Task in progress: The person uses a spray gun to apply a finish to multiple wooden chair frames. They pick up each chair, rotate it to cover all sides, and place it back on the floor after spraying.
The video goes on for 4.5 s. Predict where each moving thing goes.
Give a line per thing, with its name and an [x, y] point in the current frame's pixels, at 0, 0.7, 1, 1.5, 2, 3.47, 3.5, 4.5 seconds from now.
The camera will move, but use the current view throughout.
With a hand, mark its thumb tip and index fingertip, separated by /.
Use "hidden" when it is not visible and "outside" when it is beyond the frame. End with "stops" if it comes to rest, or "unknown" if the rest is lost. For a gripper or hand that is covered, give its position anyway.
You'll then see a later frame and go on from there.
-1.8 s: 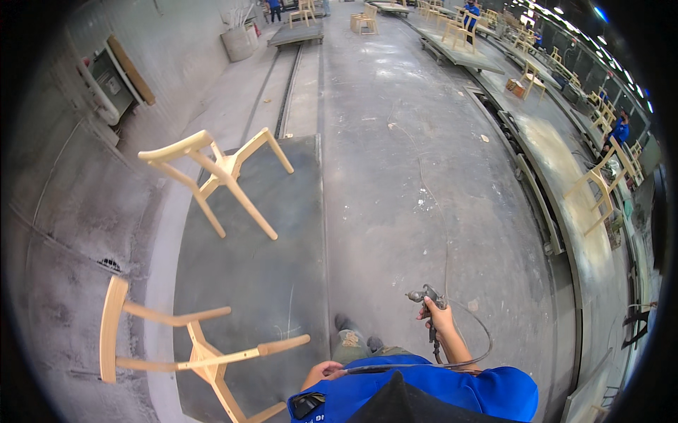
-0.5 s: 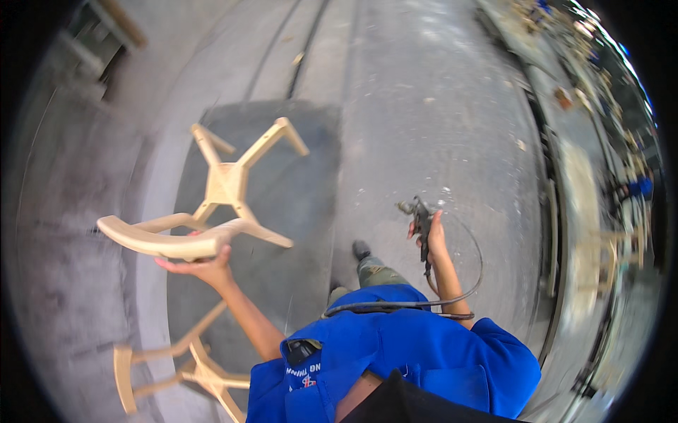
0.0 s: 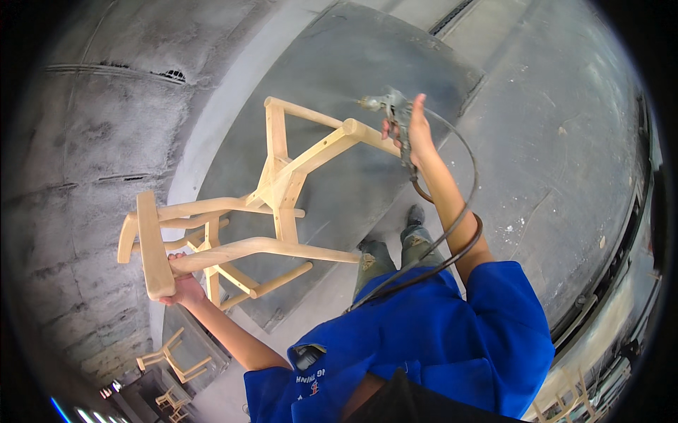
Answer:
wooden chair frame: [275, 188] [268, 194] [273, 197] [272, 194] [270, 197] [262, 218] stops
metal spray gun: [397, 112] [433, 129] [438, 130] [483, 240] [385, 287] [363, 314] [364, 306] [235, 232]
spray gun hoses: [434, 259] [437, 254] [446, 272] [442, 341] [399, 373] [403, 361] [407, 357] [370, 335]
left hand: [158, 307]/[150, 256] [154, 295]/[151, 246] [139, 277]/[146, 233] [127, 239]/[139, 210] [131, 230]/[143, 206] [126, 237]/[138, 228] [126, 237]/[137, 228] [131, 259]/[124, 248]
right hand: [425, 97]/[391, 115] [446, 108]/[426, 128] [459, 113]/[432, 128] [509, 239]/[478, 233] [409, 309]/[392, 275] [368, 335]/[370, 302] [365, 325]/[368, 293] [244, 262]/[247, 210]

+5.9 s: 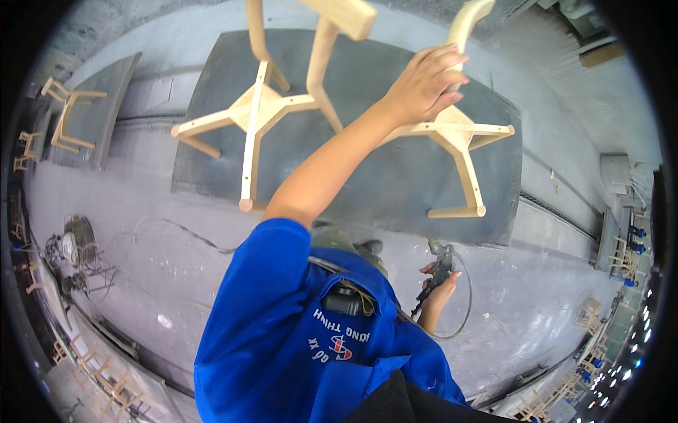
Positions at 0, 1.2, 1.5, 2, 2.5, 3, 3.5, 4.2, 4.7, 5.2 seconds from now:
wooden chair frame: [450, 127] [455, 126] [455, 126] [455, 126] [455, 124] [451, 158] [508, 173] [504, 166] [494, 178] [479, 167]
metal spray gun: [442, 262] [446, 252] [505, 235] [426, 251] [445, 298] [411, 314] [508, 348] [449, 283] [475, 267] [416, 266]
spray gun hoses: [450, 334] [389, 339] [396, 344] [369, 330] [367, 334] [355, 326] [423, 377] [367, 305] [408, 326] [351, 295]
left hand: [461, 98]/[468, 79] [298, 150]/[300, 131] [315, 100]/[323, 82] [426, 55]/[438, 47] [440, 47]/[445, 42] [436, 169]/[448, 151] [571, 202]/[579, 180] [514, 134]/[528, 117] [514, 199]/[530, 178] [272, 237]/[276, 232]
right hand: [461, 271]/[435, 264] [459, 269]/[441, 254] [523, 274]/[492, 226] [446, 258]/[422, 249] [458, 317]/[444, 293] [422, 329]/[412, 304] [502, 375]/[503, 334] [456, 294]/[441, 279] [479, 279]/[463, 267] [428, 272]/[407, 265]

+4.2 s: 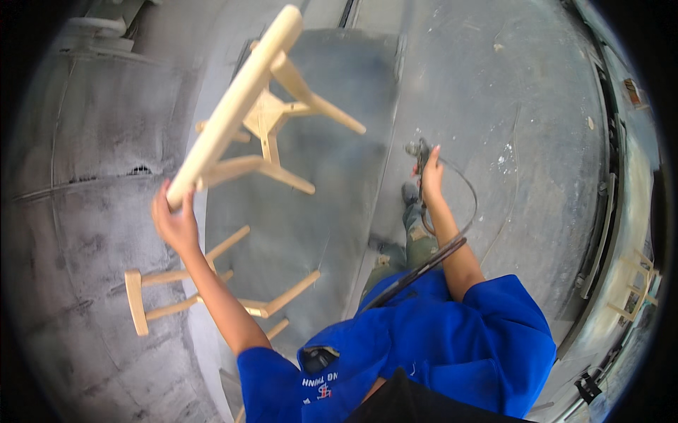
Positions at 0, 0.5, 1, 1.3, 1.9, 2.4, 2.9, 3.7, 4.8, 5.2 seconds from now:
wooden chair frame: [263, 114] [262, 150] [262, 158] [262, 158] [262, 158] [262, 158] [258, 157] [269, 144] [278, 141] [266, 147]
metal spray gun: [422, 155] [366, 166] [394, 202] [386, 215] [350, 281] [477, 183] [423, 250] [415, 158] [393, 146] [399, 152]
spray gun hoses: [424, 269] [430, 264] [415, 278] [404, 293] [413, 363] [441, 350] [451, 322] [478, 250] [468, 223] [470, 233]
left hand: [189, 190]/[169, 183] [225, 213]/[195, 211] [347, 332]/[347, 325] [341, 334]/[338, 328] [356, 332]/[348, 319] [338, 312]/[334, 293] [227, 248]/[209, 230] [244, 302]/[239, 273] [258, 312]/[275, 299] [212, 306]/[224, 284]
right hand: [436, 148]/[418, 164] [378, 163]/[370, 178] [402, 188]/[394, 210] [407, 195]/[381, 215] [410, 350]/[370, 256] [509, 227]/[466, 184] [446, 249]/[423, 257] [434, 158]/[418, 164] [405, 141]/[398, 147] [408, 146]/[403, 154]

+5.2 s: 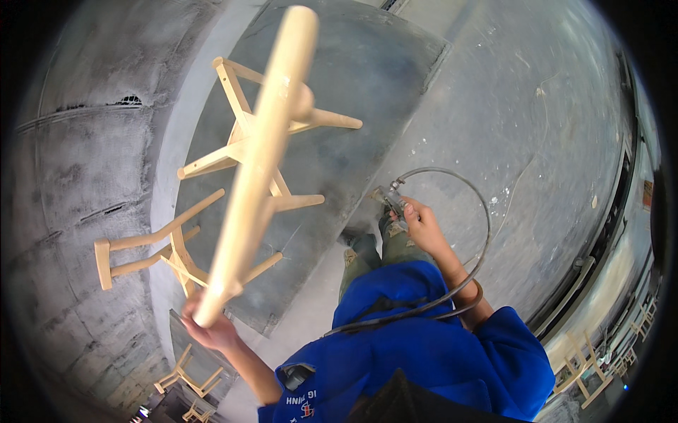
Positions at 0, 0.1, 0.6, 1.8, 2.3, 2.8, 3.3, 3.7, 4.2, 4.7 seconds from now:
wooden chair frame: [254, 140] [247, 137] [265, 182] [245, 129] stops
metal spray gun: [391, 201] [392, 204] [392, 197] [381, 138] [396, 160] [366, 212] [369, 222] [333, 176] [331, 188] [373, 222]
spray gun hoses: [424, 310] [425, 312] [428, 296] [403, 277] [399, 310] [372, 335] [363, 315] [357, 292] [344, 282] [372, 314]
left hand: [176, 316]/[188, 298] [156, 301]/[166, 276] [331, 346]/[292, 332] [317, 334]/[322, 332] [302, 334]/[313, 334] [291, 335]/[304, 334] [293, 331]/[302, 336] [310, 320]/[318, 322] [303, 299]/[300, 293] [264, 159]/[231, 128]
right hand: [401, 203]/[395, 200] [400, 206]/[395, 203] [404, 195]/[397, 208] [406, 128]/[378, 140] [427, 153]/[387, 159] [397, 200]/[358, 210] [386, 208]/[366, 221] [350, 165]/[326, 181] [344, 172]/[329, 185] [389, 212]/[372, 220]

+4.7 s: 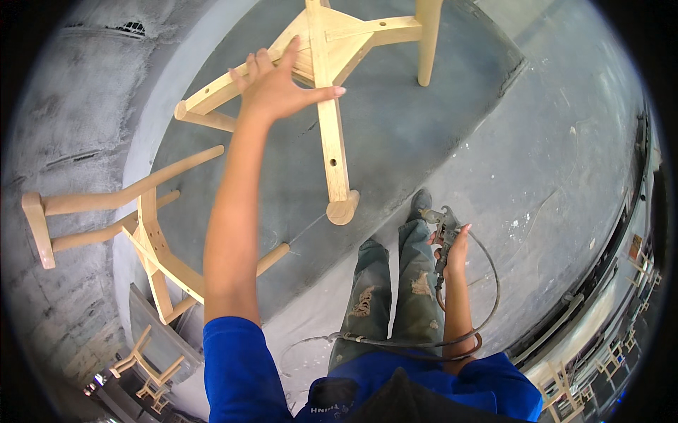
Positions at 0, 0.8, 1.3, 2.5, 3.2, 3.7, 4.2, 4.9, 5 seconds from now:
wooden chair frame: [323, 45] [332, 43] [278, 95] [311, 31] stops
metal spray gun: [445, 229] [426, 226] [434, 229] [513, 199] [479, 186] [410, 216] [384, 136] [404, 96] [408, 103]
spray gun hoses: [429, 346] [439, 355] [445, 355] [484, 339] [471, 354] [436, 349] [401, 314] [401, 277] [401, 275]
left hand: [342, 99]/[294, 40] [212, 98]/[206, 77] [194, 192]/[185, 181] [383, 323]/[375, 302] [382, 372]/[379, 363] [368, 373]/[363, 366] [359, 354]/[351, 350] [350, 336]/[346, 328] [348, 329]/[346, 323]
right hand: [471, 222]/[441, 226] [446, 218]/[421, 232] [454, 222]/[428, 234] [544, 200]/[511, 194] [523, 182]/[462, 186] [437, 201]/[406, 217] [416, 136]/[371, 137] [436, 109]/[395, 93] [442, 114]/[405, 98]

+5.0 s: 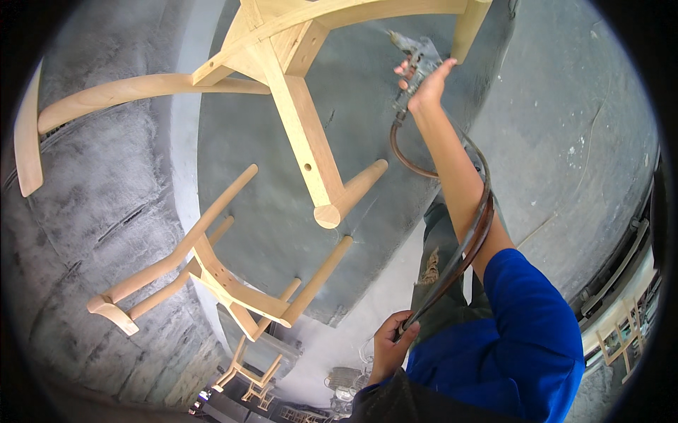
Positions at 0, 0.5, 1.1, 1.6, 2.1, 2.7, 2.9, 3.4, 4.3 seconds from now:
metal spray gun: [418, 61] [472, 133] [439, 6] [223, 58] hidden hidden hidden hidden [343, 235]
spray gun hoses: [460, 264] [465, 334] [448, 371] [419, 384] outside outside hidden hidden [553, 379]
left hand: [416, 325]/[414, 317] [400, 355]/[397, 345] [369, 398]/[376, 382] [353, 400]/[355, 385] [334, 406]/[333, 397] outside outside outside [474, 420]/[464, 398]
right hand: [460, 62]/[413, 57] [499, 120]/[465, 127] outside outside/[210, 67] unknown

